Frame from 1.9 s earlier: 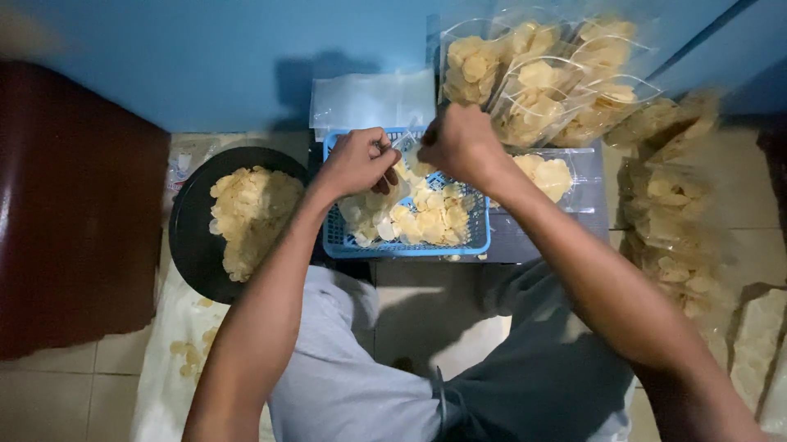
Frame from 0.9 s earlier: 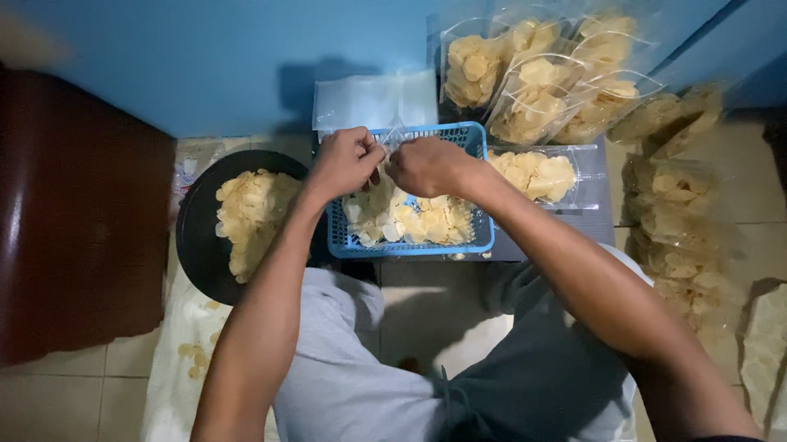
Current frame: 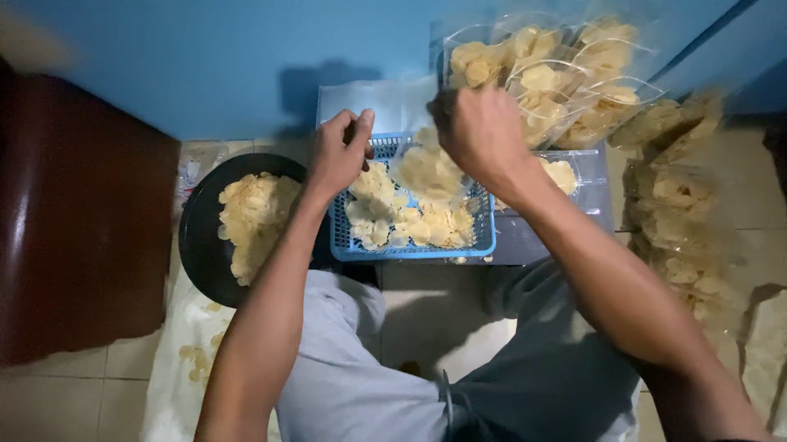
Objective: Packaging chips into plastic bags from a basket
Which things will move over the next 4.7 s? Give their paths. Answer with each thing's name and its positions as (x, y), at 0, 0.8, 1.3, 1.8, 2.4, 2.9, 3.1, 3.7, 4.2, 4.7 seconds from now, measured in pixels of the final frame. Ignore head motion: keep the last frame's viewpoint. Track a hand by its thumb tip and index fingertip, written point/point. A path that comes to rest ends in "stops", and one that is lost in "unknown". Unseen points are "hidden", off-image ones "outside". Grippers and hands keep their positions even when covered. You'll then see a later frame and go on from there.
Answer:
clear plastic bag of chips: (428, 166) (406, 139) (432, 173) (435, 173) (425, 168) (377, 146) (333, 129) (335, 132) (392, 163) (401, 175)
left hand: (370, 113)/(369, 139) (418, 196)/(386, 97) (434, 226)/(422, 129) (438, 225)/(419, 127) (441, 206)/(432, 114) (406, 169)/(364, 87) (367, 142)/(300, 72) (368, 148)/(300, 77) (420, 187)/(377, 91) (413, 198)/(394, 115)
right hand: (436, 131)/(456, 133) (468, 123)/(455, 136) (445, 191)/(464, 191) (441, 179)/(440, 177) (422, 187)/(440, 188) (424, 116)/(411, 115) (411, 165)/(409, 166) (386, 221)/(366, 181) (422, 247)/(405, 209) (463, 174)/(472, 176)

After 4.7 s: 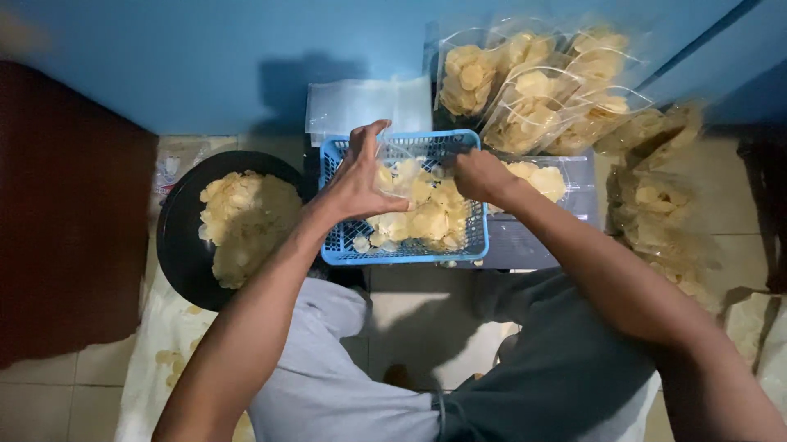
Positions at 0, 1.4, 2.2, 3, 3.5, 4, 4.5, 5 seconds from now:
small handful of chips: hidden hidden hidden (444, 157) (416, 143) (409, 148) (404, 149) (400, 153)
left hand: (407, 204)/(390, 118) (411, 214)/(389, 132) stops
right hand: (455, 178)/(464, 180) (415, 156)/(410, 128) (450, 198)/(450, 192) (446, 160)/(457, 158) (414, 150)/(428, 144) (412, 154)/(413, 144) (408, 153)/(407, 148) (408, 149)/(400, 147)

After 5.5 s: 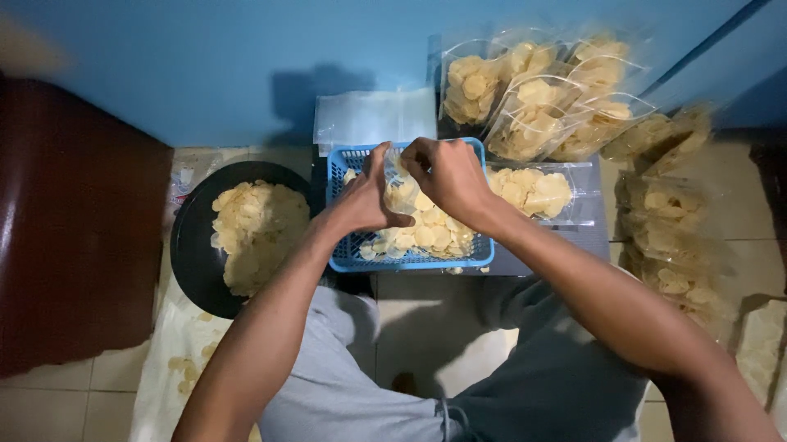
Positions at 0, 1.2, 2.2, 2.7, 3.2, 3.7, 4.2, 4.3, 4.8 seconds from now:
left hand: (416, 222)/(394, 146) (409, 221)/(392, 142) (411, 219)/(391, 146) (410, 222)/(391, 147) (408, 216)/(387, 137) (411, 211)/(382, 133) (411, 210)/(384, 133) (414, 212)/(384, 134) (419, 213)/(390, 132)
right hand: (413, 164)/(412, 165) (448, 201)/(456, 202) (415, 164)/(414, 153) (351, 331)/(339, 309) (418, 399)/(390, 360) (435, 196)/(445, 193) (427, 205)/(431, 198) (427, 198)/(437, 198) (431, 159)/(440, 144)

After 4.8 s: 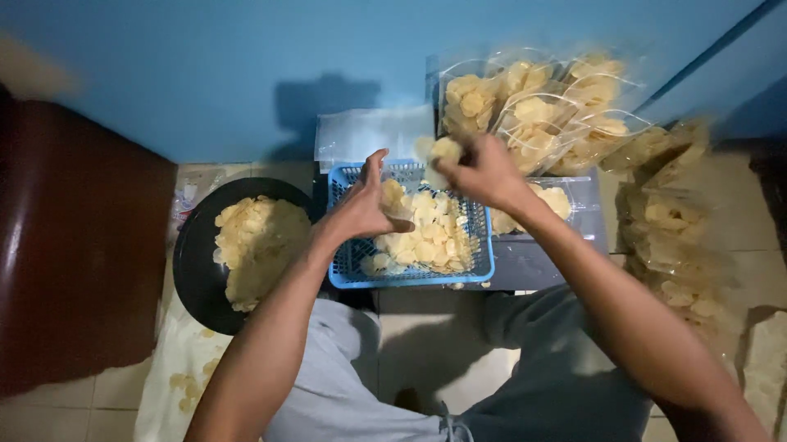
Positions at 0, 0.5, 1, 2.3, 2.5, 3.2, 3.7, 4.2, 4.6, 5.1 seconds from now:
small handful of chips: (438, 156) (421, 171) (399, 202) hidden hidden hidden hidden hidden hidden hidden
small handful of chips: hidden hidden hidden hidden (430, 184) (401, 183) hidden hidden hidden hidden
right hand: (429, 176)/(438, 161) (416, 177)/(416, 159) (416, 168)/(409, 170) (437, 218)/(439, 222) (431, 183)/(432, 180) (424, 179)/(405, 172) (448, 168)/(439, 165) (437, 261)/(433, 232) (430, 253)/(429, 235) (423, 231)/(431, 226)

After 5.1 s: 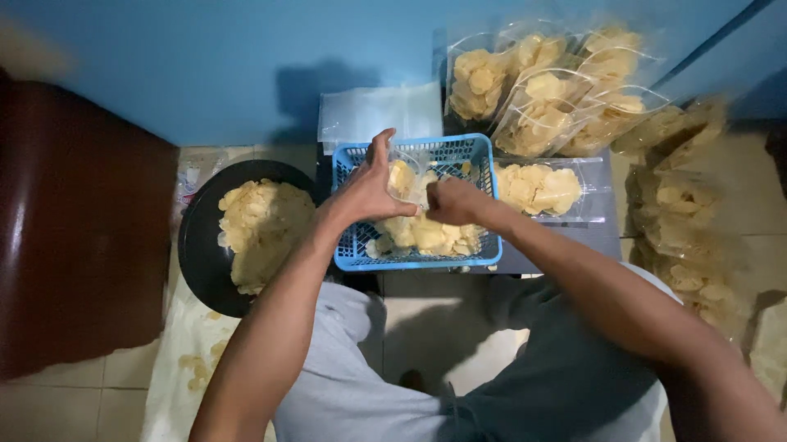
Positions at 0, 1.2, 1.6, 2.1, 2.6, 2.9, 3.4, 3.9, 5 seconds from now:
clear plastic bag of chips: (406, 180) (402, 174) (397, 157) (399, 180) stops
left hand: (419, 207)/(396, 131) (417, 205)/(390, 124) (419, 187)/(377, 116) (418, 204)/(390, 125) (419, 206)/(392, 129) (422, 209)/(395, 132) (421, 211)/(397, 137) (416, 219)/(400, 137) (418, 212)/(397, 133)
right hand: (428, 213)/(436, 209) (447, 131)/(443, 129) (458, 176)/(464, 176) (443, 229)/(438, 206) (468, 207)/(469, 210) (453, 232)/(449, 205) (444, 214)/(446, 214) (448, 138)/(454, 131) (453, 219)/(446, 207)

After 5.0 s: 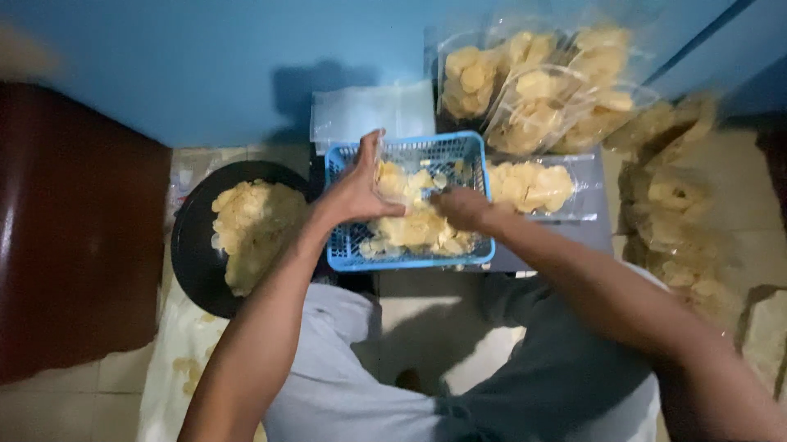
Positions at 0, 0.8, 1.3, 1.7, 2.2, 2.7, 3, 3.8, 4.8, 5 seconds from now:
clear plastic bag of chips: (392, 183) (396, 182) (406, 181) (408, 181) (407, 182) (405, 175) (403, 173) (382, 170) (391, 179) (389, 176)
left hand: (409, 212)/(388, 133) (407, 216)/(390, 135) (407, 212)/(398, 136) (413, 215)/(398, 137) (413, 214)/(394, 135) (415, 210)/(390, 127) (422, 199)/(385, 116) (405, 196)/(367, 112) (403, 206)/(379, 121) (408, 209)/(379, 122)
right hand: (446, 218)/(439, 207) (444, 197)/(457, 198) (434, 157)/(438, 157) (424, 155)/(423, 158) (421, 149)/(418, 155) (419, 168)/(417, 160) (402, 172)/(407, 149) (419, 176)/(422, 174) (417, 196)/(431, 201) (436, 145)/(448, 140)

